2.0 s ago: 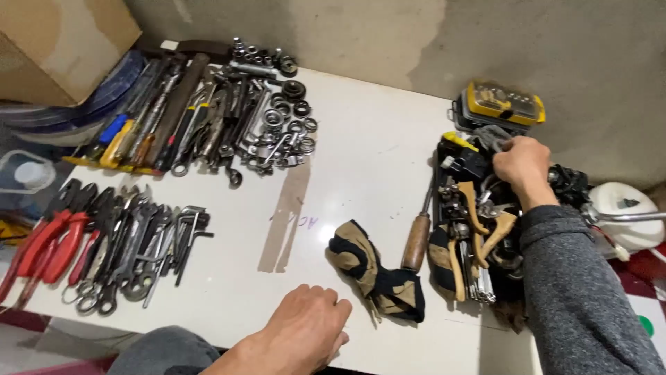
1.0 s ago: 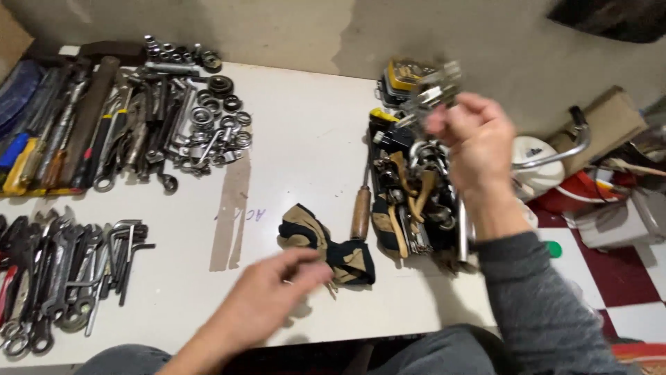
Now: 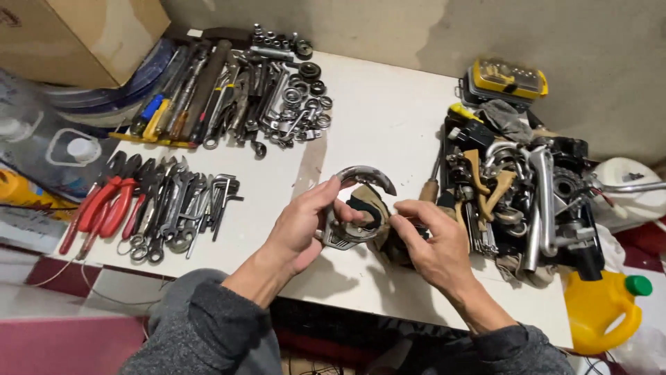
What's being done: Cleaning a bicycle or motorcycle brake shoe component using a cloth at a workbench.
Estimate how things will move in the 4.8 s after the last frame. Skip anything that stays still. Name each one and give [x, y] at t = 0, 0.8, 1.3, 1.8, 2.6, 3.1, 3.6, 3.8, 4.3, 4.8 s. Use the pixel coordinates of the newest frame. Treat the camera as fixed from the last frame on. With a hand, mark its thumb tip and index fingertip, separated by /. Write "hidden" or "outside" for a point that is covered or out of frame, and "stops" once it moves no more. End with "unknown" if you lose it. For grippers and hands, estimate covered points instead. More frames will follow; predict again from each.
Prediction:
curved silver metal brake component: [354, 206] [349, 213] [348, 222] [347, 216] [345, 206] [345, 216] [345, 225] [348, 205] [348, 216] [346, 204]
black and tan cloth: [377, 221] [391, 195] [379, 201] [345, 185] [361, 220] [358, 213] [370, 212] [374, 218] [371, 204] [380, 212]
left hand: [337, 179]/[355, 180] [333, 174]/[351, 203] [343, 183]/[349, 234] [332, 174]/[348, 228] [336, 182]/[357, 239] [337, 182]/[354, 234] [339, 178]/[347, 227] [342, 170]/[358, 236] [343, 178]/[348, 231] [340, 176]/[359, 208]
right hand: [395, 217]/[395, 206] [396, 192]/[389, 177] [397, 197]/[382, 184] [355, 206]/[353, 180] [376, 201]/[370, 185] [368, 209]/[359, 193] [369, 211]/[365, 188] [368, 202]/[369, 184] [367, 202]/[358, 189] [395, 200]/[394, 167]

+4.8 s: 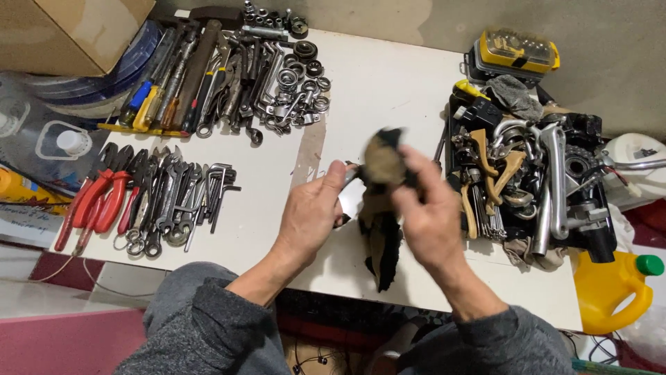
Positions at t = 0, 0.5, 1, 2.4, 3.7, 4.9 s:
curved silver metal brake component: [346, 193] [344, 192] [342, 214] [341, 217] [344, 200] [347, 220]
black and tan cloth: [382, 203] [392, 205] [379, 205] [385, 213] [386, 229] [377, 232]
left hand: [337, 163]/[359, 196] [333, 154]/[340, 205] [332, 152]/[333, 202] [343, 158]/[354, 193] [321, 159]/[343, 178] [341, 178]/[360, 197]
right hand: [398, 187]/[396, 151] [409, 168]/[399, 166] [380, 170]/[372, 172] [383, 184]/[377, 167] [397, 217]/[385, 201] [385, 205]/[380, 198]

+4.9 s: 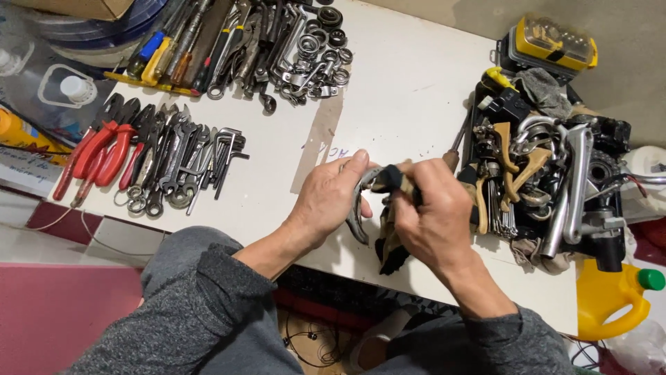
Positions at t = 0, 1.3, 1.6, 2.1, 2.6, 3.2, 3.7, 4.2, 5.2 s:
curved silver metal brake component: [362, 198] [355, 196] [361, 177] [364, 177] [362, 176] [366, 186] [364, 168] stops
black and tan cloth: [391, 214] [390, 207] [396, 222] [387, 215] [393, 218] [392, 221] [395, 221] [398, 216] [411, 221]
left hand: [362, 152]/[378, 175] [359, 140]/[372, 168] [352, 136]/[363, 170] [356, 146]/[369, 175] [340, 130]/[367, 151] [360, 146]/[378, 172] [330, 124]/[360, 138] [339, 127]/[367, 139] [350, 130]/[363, 144]
right hand: [403, 187]/[399, 179] [401, 184]/[391, 167] [403, 203]/[405, 183] [393, 201]/[402, 192] [396, 194]/[401, 154] [401, 188]/[402, 165] [410, 172]/[404, 164] [437, 161]/[416, 166] [427, 159]/[434, 149]

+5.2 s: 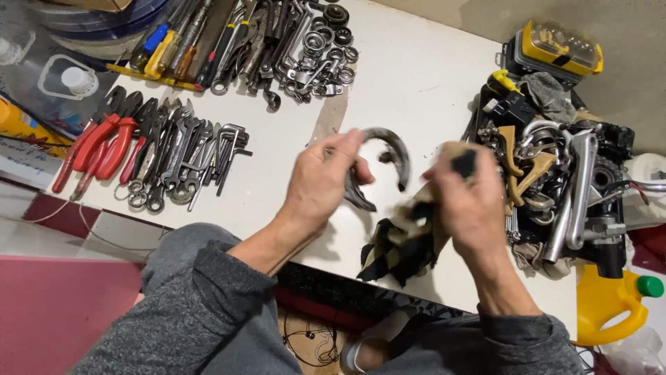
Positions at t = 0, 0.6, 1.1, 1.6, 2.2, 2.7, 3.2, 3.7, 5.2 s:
curved silver metal brake component: [375, 167] [354, 158] [351, 158] [368, 187] [370, 183] [369, 198] [368, 195] [367, 189] [380, 195]
black and tan cloth: [416, 224] [370, 237] [423, 202] [400, 194] [411, 198] [403, 203] [406, 206] [408, 209] [420, 203]
left hand: [357, 131]/[370, 145] [335, 120]/[347, 137] [332, 118]/[345, 138] [363, 144]/[376, 170] [364, 141]/[373, 174] [378, 152]/[385, 177] [373, 151]/[380, 181] [367, 142]/[377, 172] [386, 164]/[398, 171]
right hand: [434, 162]/[441, 151] [387, 259]/[379, 196] [450, 184]/[460, 153] [386, 198]/[394, 175] [434, 163]/[433, 142] [401, 187]/[417, 161] [410, 187]/[425, 164] [417, 194]/[433, 169] [424, 195]/[446, 167]

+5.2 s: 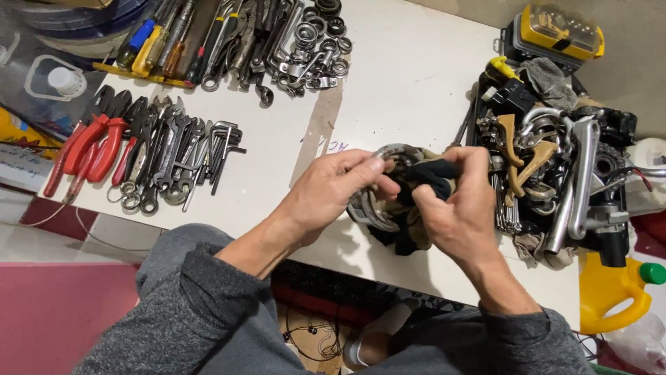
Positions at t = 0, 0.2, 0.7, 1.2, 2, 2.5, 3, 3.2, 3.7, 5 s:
curved silver metal brake component: [375, 191] [372, 197] [376, 186] [382, 186] [371, 163] [373, 155] [367, 148] [372, 153] [376, 155] [369, 149]
black and tan cloth: [416, 198] [421, 191] [421, 179] [422, 182] [399, 195] [437, 171] [386, 199] [390, 200] [397, 201] [376, 210]
left hand: [380, 159]/[392, 165] [386, 168]/[392, 179] [376, 158]/[389, 165] [381, 153]/[382, 174] [375, 130]/[373, 165] [372, 155]/[390, 149] [380, 140]/[392, 145] [382, 147]/[391, 162] [384, 152]/[396, 176] [368, 151]/[380, 157]
right hand: [421, 189]/[442, 160] [422, 195]/[442, 166] [428, 170]/[440, 138] [443, 158]/[451, 146] [402, 192]/[406, 169] [470, 162]/[483, 144] [384, 210]/[382, 171] [397, 195]/[397, 166] [404, 189]/[405, 167] [380, 199]/[375, 180]

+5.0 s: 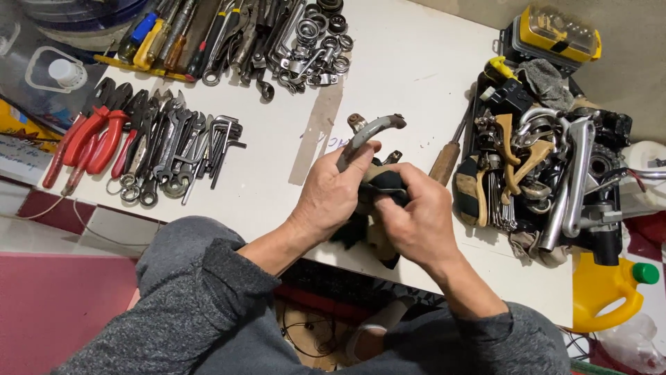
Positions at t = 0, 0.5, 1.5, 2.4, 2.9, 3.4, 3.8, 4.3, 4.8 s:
curved silver metal brake component: [368, 146] [367, 139] [350, 147] [348, 151] [358, 154] [373, 166] [388, 175] [387, 176] [379, 149]
black and tan cloth: [375, 206] [382, 204] [381, 198] [379, 201] [391, 199] [420, 189] [428, 194] [432, 191] [399, 197]
left hand: [367, 148]/[379, 154] [373, 142]/[380, 142] [329, 113]/[366, 123] [329, 123]/[367, 135] [352, 131]/[377, 135] [335, 116]/[384, 150] [369, 135]/[378, 157] [371, 147]/[383, 166] [367, 135]/[380, 156]
right hand: [379, 196]/[374, 177] [389, 196]/[379, 173] [388, 193]/[394, 172] [378, 192]/[386, 174] [391, 194]/[401, 172] [426, 171]/[444, 155] [437, 172]/[454, 151] [439, 166]/[462, 144] [409, 179]/[409, 154]

